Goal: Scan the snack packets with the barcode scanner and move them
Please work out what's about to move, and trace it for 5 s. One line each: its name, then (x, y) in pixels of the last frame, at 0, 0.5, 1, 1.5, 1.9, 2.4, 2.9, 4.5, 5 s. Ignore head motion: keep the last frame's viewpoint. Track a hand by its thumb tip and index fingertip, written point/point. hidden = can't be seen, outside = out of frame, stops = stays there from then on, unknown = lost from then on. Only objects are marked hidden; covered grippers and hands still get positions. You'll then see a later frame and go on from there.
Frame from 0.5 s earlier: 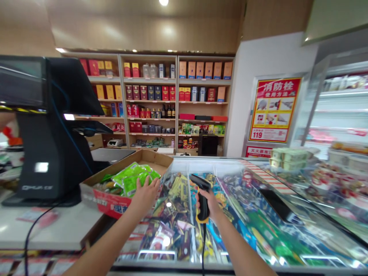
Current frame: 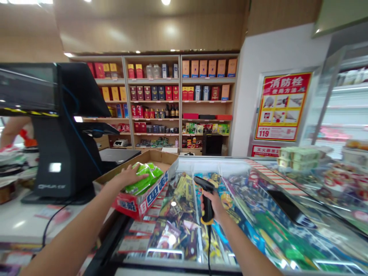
black and yellow barcode scanner: (206, 195) (203, 196) (202, 197) (200, 197) (200, 198) (206, 194) (203, 196) (221, 188) (219, 188)
green snack packet: hidden hidden hidden (141, 179) (159, 162) (179, 179) (178, 180) (212, 185) (212, 185)
right hand: (202, 191)/(201, 191) (199, 191)/(198, 192) (197, 192)/(196, 193) (196, 194)/(195, 194) (195, 193)/(194, 195) (200, 188)/(200, 192) (197, 191)/(199, 197) (216, 182)/(218, 193) (214, 183)/(216, 193)

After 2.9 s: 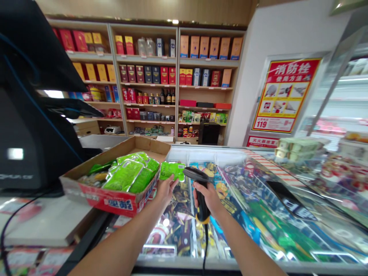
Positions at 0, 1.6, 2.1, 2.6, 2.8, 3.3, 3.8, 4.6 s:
black and yellow barcode scanner: (200, 189) (220, 179) (218, 179) (218, 179) (218, 179) (214, 183) (213, 185) (238, 172)
green snack packet: (172, 171) (215, 179) stops
green snack packet: hidden hidden hidden (154, 155) (191, 168) (187, 175) (187, 177) (207, 172)
left hand: (174, 174)/(170, 173) (184, 167)/(181, 161) unknown
right hand: (193, 182)/(194, 189) (214, 173)/(216, 184) (212, 174)/(214, 185) (212, 174)/(214, 186) (213, 175)/(214, 183) (209, 182)/(210, 188) (208, 183)/(211, 192) (236, 165)/(235, 170)

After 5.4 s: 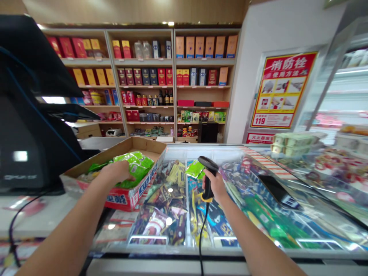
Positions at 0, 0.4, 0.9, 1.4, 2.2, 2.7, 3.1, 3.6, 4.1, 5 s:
black and yellow barcode scanner: (209, 175) (208, 176) (205, 178) (203, 178) (217, 171) (215, 170) (213, 172) (211, 173) (208, 175) (203, 181)
green snack packet: (129, 166) (144, 151) (176, 170) (176, 172) (182, 164) (187, 167) (182, 168) stops
green snack packet: hidden hidden hidden hidden (124, 165) (124, 165) (129, 161) (135, 160) (176, 172) (176, 175)
left hand: (132, 178)/(124, 174) (143, 150)/(140, 152) (179, 178)/(174, 172) (179, 179)/(174, 173) (185, 167)/(181, 166) (187, 171)/(187, 165) (133, 168)/(124, 163) (134, 158)/(129, 155) (177, 174)/(171, 168) (177, 176)/(171, 171)
right hand: (203, 169)/(205, 178) (203, 170)/(205, 178) (200, 177)/(199, 180) (199, 179)/(201, 183) (213, 165)/(212, 168) (212, 165)/(211, 169) (208, 167)/(208, 171) (207, 168)/(207, 172) (204, 172)/(204, 176) (197, 180)/(200, 185)

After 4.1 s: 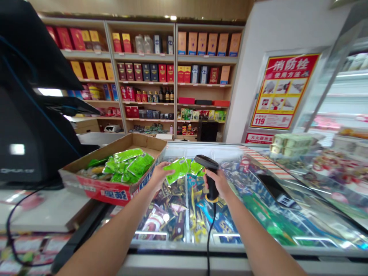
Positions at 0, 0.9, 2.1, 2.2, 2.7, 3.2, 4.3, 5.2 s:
black and yellow barcode scanner: (209, 173) (204, 179) (215, 169) (216, 170) (213, 171) (212, 172) (204, 178) (214, 171)
green snack packet: (177, 169) (177, 173) (191, 165) stops
green snack packet: hidden hidden hidden hidden (133, 154) (131, 150) (180, 173) (175, 163)
left hand: (177, 172)/(171, 165) (177, 173)/(171, 169) (185, 166)/(183, 162) (185, 166)/(184, 161) (137, 156)/(132, 153) (129, 150)/(121, 147) (181, 176)/(175, 175) (174, 165)/(171, 165)
right hand: (205, 170)/(205, 174) (198, 178)/(200, 183) (212, 162)/(213, 169) (212, 163)/(213, 170) (208, 164)/(210, 171) (208, 165)/(210, 173) (199, 180)/(202, 186) (211, 164)/(209, 168)

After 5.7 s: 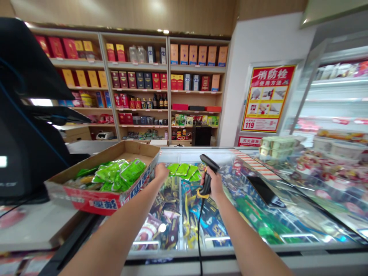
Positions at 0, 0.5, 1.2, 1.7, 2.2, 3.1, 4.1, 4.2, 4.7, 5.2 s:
black and yellow barcode scanner: (208, 172) (207, 173) (203, 174) (195, 183) (196, 182) (208, 172) (206, 173) (206, 173) (205, 173) (197, 181)
green snack packet: (132, 171) (132, 170) (167, 166) (172, 178) (173, 178) (195, 170) (193, 173) (193, 173) (193, 173) hidden
green snack packet: hidden hidden hidden hidden hidden hidden hidden (132, 166) (162, 155) (171, 176)
left hand: (170, 170)/(168, 167) (139, 165)/(129, 165) (161, 163)/(157, 166) (171, 176)/(165, 180) (170, 177)/(166, 180) (191, 171)/(190, 169) unknown
right hand: (206, 166)/(205, 170) (205, 167)/(204, 170) (199, 171)/(198, 174) (190, 184)/(192, 188) (190, 184)/(194, 190) (206, 166)/(206, 171) (202, 168)/(202, 174) (202, 168)/(202, 174) (201, 169)/(201, 175) (192, 181)/(193, 185)

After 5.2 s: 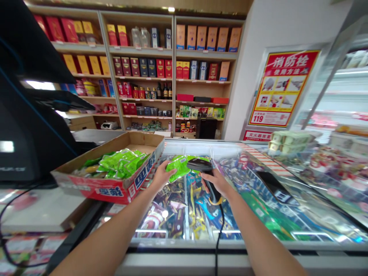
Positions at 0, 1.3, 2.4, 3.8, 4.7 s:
black and yellow barcode scanner: (205, 174) (228, 162) (217, 165) (206, 175) (206, 175)
green snack packet: (178, 168) (195, 164) (201, 167) hidden hidden
left hand: (177, 170)/(173, 167) (193, 164)/(186, 162) (163, 150)/(159, 147) (171, 165)/(166, 168) (175, 167)/(169, 170)
right hand: (201, 174)/(201, 178) (226, 156)/(224, 160) (215, 161)/(212, 163) (201, 174)/(201, 177) (201, 173)/(202, 177)

